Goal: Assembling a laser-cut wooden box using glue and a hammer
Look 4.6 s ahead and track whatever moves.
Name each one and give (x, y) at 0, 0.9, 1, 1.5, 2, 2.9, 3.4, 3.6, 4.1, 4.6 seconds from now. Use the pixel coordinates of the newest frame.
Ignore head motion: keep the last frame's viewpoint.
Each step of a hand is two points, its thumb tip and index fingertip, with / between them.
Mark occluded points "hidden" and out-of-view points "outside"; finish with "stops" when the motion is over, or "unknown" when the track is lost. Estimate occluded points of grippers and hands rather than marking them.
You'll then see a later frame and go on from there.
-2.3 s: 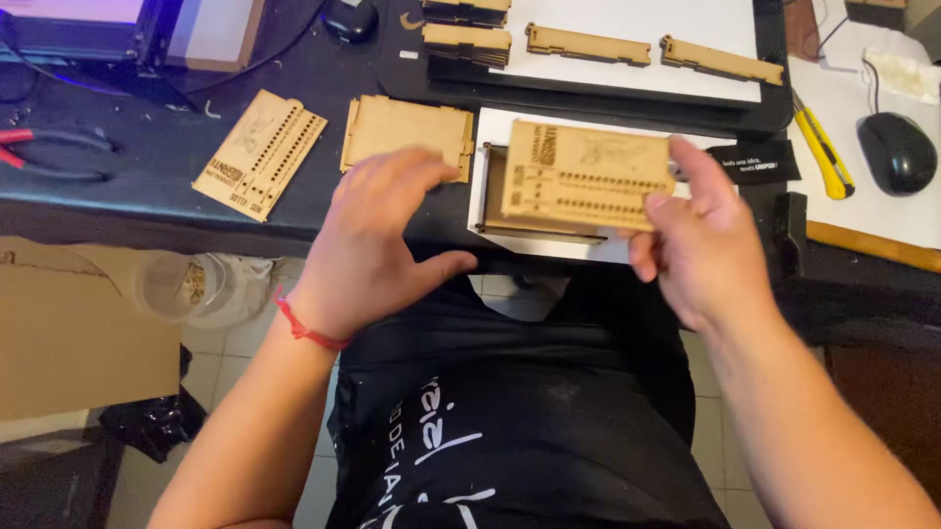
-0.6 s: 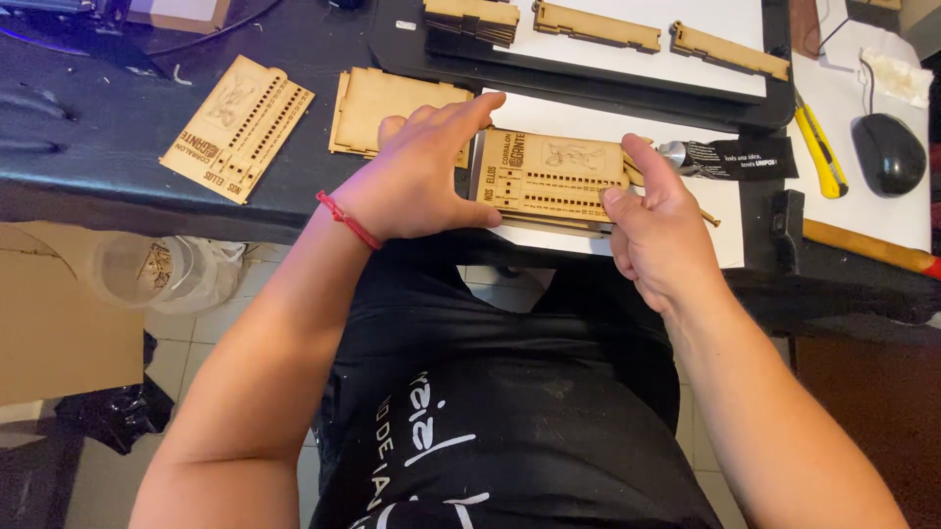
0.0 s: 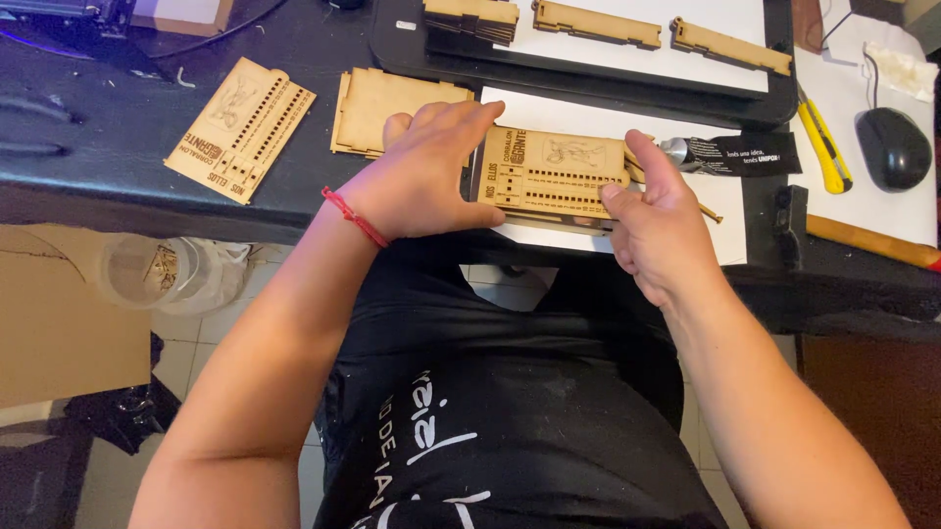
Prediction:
left hand: (500, 224)/(500, 107) (466, 210)/(480, 169) (471, 205)/(482, 168) (474, 199)/(484, 183) (477, 201)/(483, 187) (491, 197)/(488, 190) (493, 207)/(476, 185) (495, 231)/(478, 209) (492, 223)/(471, 221) (496, 218)/(468, 226)
right hand: (607, 187)/(630, 135) (606, 188)/(621, 144) (604, 187)/(621, 144) (600, 187)/(619, 146) (610, 189)/(629, 153) (606, 181)/(600, 166) (558, 219)/(583, 137) (509, 237)/(508, 138) (507, 225)/(503, 157) (491, 205)/(493, 145)

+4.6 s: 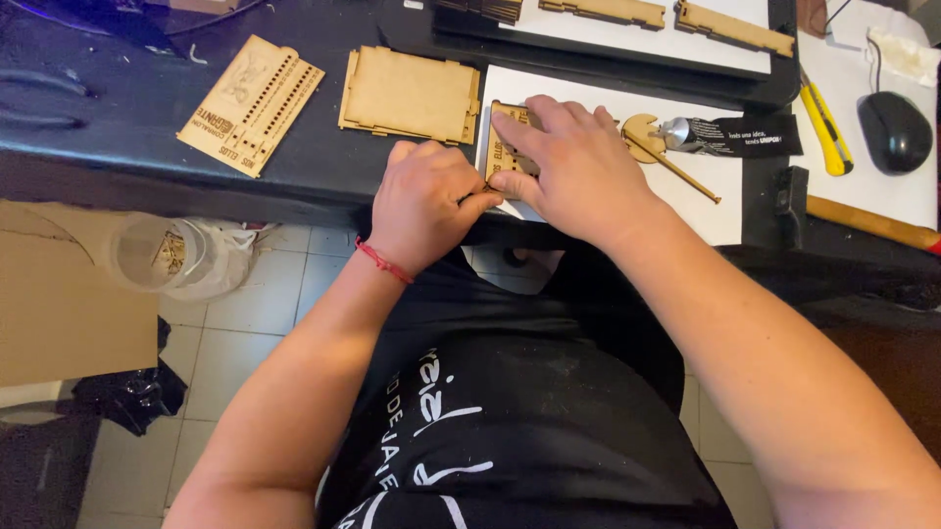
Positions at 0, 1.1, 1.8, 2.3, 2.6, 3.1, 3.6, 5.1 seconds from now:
engraved wooden lid with rows of holes: (547, 145) (548, 149) (547, 148) (547, 149) (563, 130) (604, 114) (591, 98) hidden
shallow wooden box body: (547, 157) (548, 160) (547, 159) (547, 158) (562, 147) (601, 132) (588, 116) (571, 122)
hammer with red-tipped wooden handle: (876, 225) (876, 225) (876, 225) (876, 225) (876, 225) (876, 225) (876, 225) (894, 216)
left hand: (500, 193)/(473, 200) (492, 197)/(475, 193) (501, 198)/(474, 193) (500, 197)/(477, 181) (505, 206)/(489, 150) (529, 182)/(529, 83) (532, 139)/(529, 92) (525, 156)/(517, 104)
right hand: (496, 179)/(499, 121) (502, 198)/(500, 120) (501, 200)/(497, 126) (507, 212)/(496, 121) (531, 186)/(524, 68) (572, 147)/(516, 78) (566, 187)/(563, 131) (873, 260)/(856, 202)

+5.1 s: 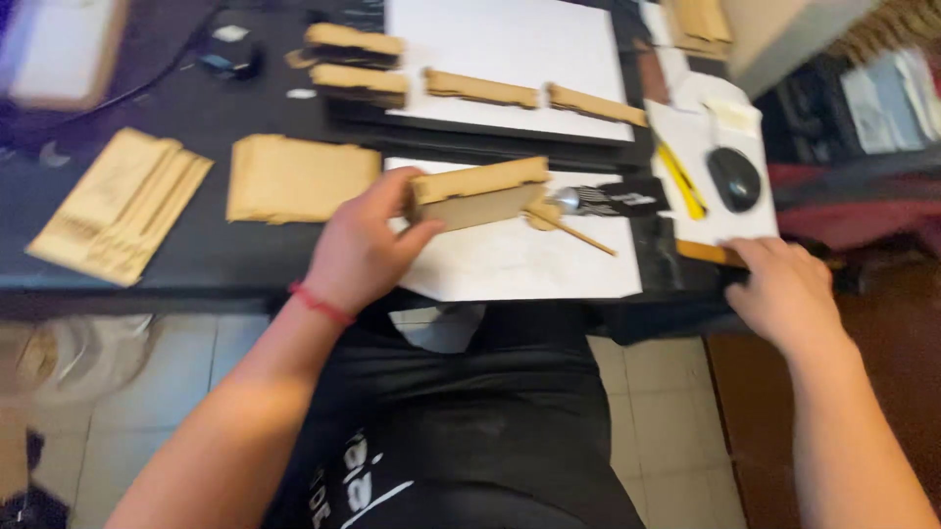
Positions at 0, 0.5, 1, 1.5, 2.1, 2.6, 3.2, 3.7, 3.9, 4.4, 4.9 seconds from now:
shallow wooden box body: (478, 194) (482, 194) (488, 192) (485, 191) (487, 191) (494, 188) (490, 189) (498, 187) (504, 186) (511, 178) (520, 183)
hammer with red-tipped wooden handle: (750, 257) (716, 267) (532, 211) (534, 193) (555, 193) (542, 227) (769, 262) (756, 272) stops
left hand: (437, 229)/(425, 181) (442, 222)/(422, 198) (447, 221)/(410, 211) (448, 223)/(422, 200) (449, 220)/(412, 208) (449, 220)/(427, 200) (446, 222)/(437, 138) (450, 211)/(464, 165) (492, 211)/(507, 144) (525, 186)/(502, 166) (528, 187)/(515, 152)
right hand: (742, 292)/(723, 243) (713, 289)/(724, 296) (544, 236)/(553, 226) (529, 203)/(550, 198) (543, 221)/(555, 223) (528, 252)/(523, 229) (750, 270)/(737, 237) (730, 276)/(721, 248) (694, 260)/(703, 220) (536, 186)/(533, 155) (537, 190)/(532, 159)

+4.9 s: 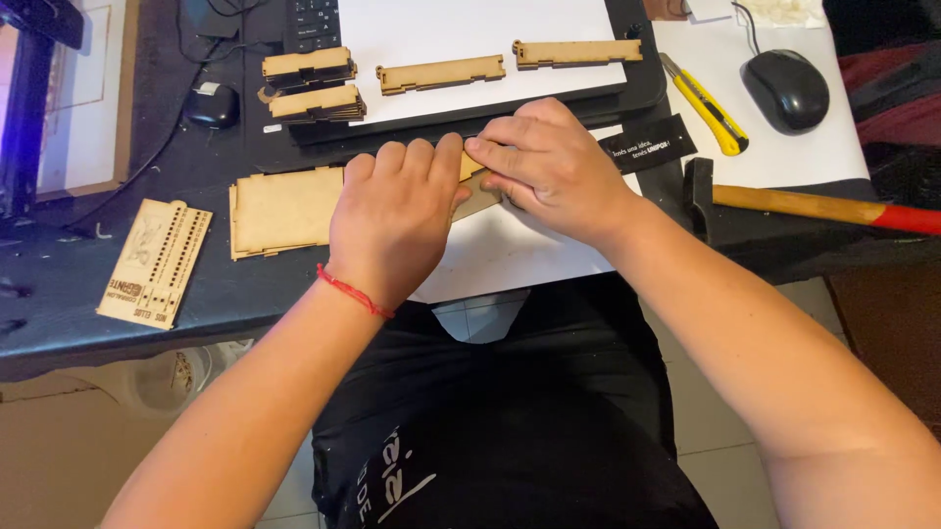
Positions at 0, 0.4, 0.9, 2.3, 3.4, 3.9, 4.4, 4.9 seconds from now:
engraved wooden lid with rows of holes: hidden hidden hidden (434, 217) (414, 193) (311, 206) (356, 195) (307, 206)
shallow wooden box body: (456, 179) (446, 184) (415, 180) (429, 225) stops
left hand: (463, 181)/(443, 148) (443, 217)/(431, 148) (409, 203)/(407, 167) (421, 281)/(403, 182) (438, 250)/(384, 151) (333, 245)/(222, 154) (386, 252)/(349, 158) (332, 247)/(253, 152)
right hand: (476, 181)/(465, 150) (488, 179)/(477, 130) (477, 274)/(478, 270) (495, 215)/(498, 206) (478, 243)/(472, 225) (467, 255)/(467, 249) stops

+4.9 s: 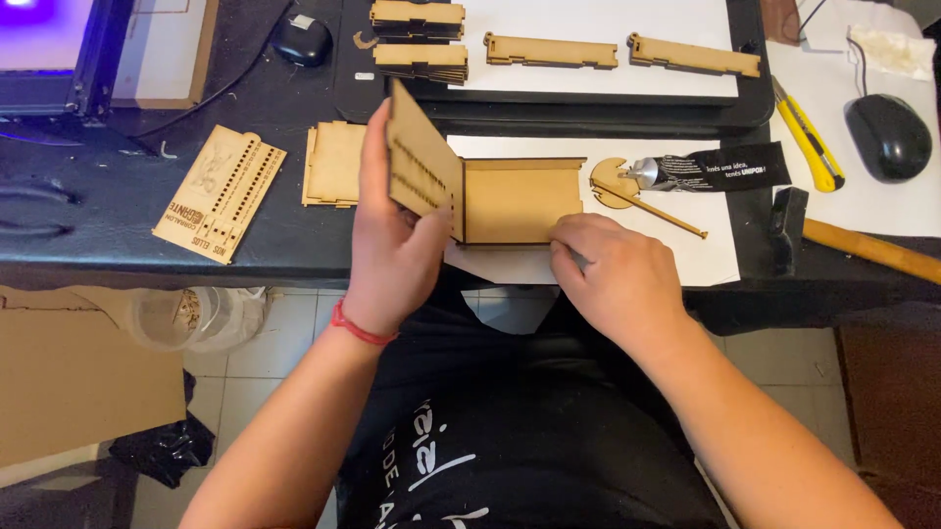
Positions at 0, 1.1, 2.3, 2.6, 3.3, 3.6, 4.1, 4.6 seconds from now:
engraved wooden lid with rows of holes: (423, 165) (422, 137) stops
shallow wooden box body: (522, 201) (527, 177) stops
short notched wooden side piece: (418, 12) (418, 12) (418, 12) (423, 12) outside (360, 292) hidden hidden
left hand: (431, 213)/(381, 98) (507, 283)/(524, 281) outside/(289, 4) (401, 29)/outside outside (355, 303)/(343, 241) (593, 216)/(601, 154) (592, 186)/(581, 180)
right hand: (552, 248)/(549, 240) (623, 258)/(616, 250) (681, 286)/(676, 279) (669, 320)/(661, 309) (702, 316)/(692, 302) (686, 231)/(690, 204) (661, 211)/(651, 201) (687, 224)/(681, 217)

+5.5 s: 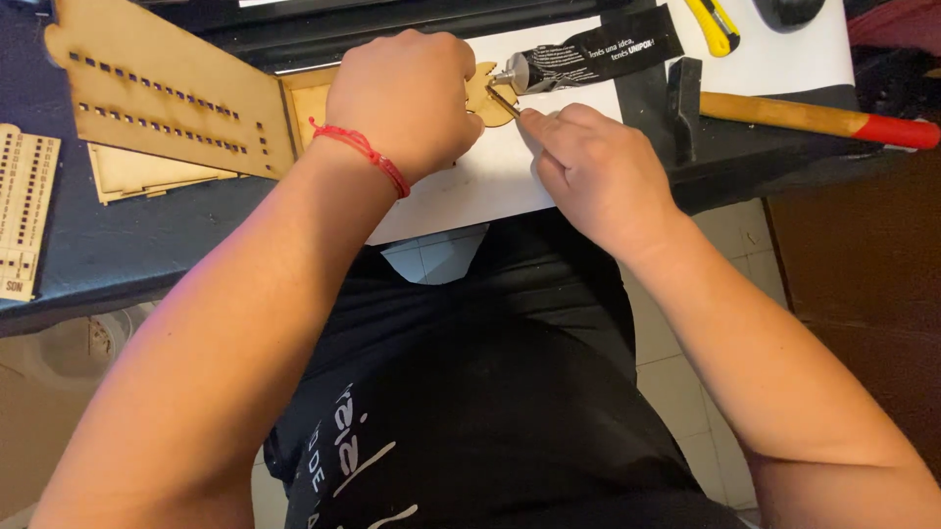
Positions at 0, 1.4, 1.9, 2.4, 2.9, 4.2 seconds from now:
short notched wooden side piece: hidden (424, 100) (351, 204) (454, 273) (441, 204) (450, 205)
thin wooden glue stick: (526, 121) (596, 87) (570, 185) (541, 128) (523, 221) (541, 186)
left hand: (449, 121)/(438, 115) (410, 97)/(421, 68) (336, 165)/(341, 108) (414, 254)/(419, 101) (439, 264)/(440, 308) (437, 276)/(444, 313)
right hand: (555, 152)/(523, 115) (632, 115)/(598, 85) (594, 224)/(587, 179) (510, 183)/(516, 200) (554, 239)/(521, 211) (587, 188)/(567, 156)

